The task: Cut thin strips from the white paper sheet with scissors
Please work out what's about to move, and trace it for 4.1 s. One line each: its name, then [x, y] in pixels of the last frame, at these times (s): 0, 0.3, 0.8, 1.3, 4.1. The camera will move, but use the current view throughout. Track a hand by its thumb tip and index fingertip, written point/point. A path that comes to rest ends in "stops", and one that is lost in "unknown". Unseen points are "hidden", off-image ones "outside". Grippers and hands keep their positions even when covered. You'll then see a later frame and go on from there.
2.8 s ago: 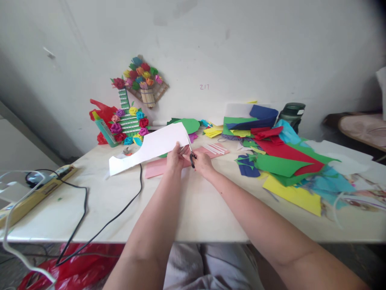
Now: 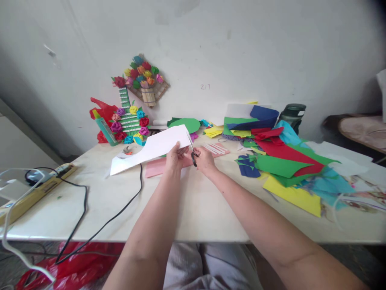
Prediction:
right hand: [189, 155]/[191, 152] [189, 154]/[194, 146] [190, 153]/[198, 143] [192, 153]/[199, 143] [190, 151]/[202, 140]

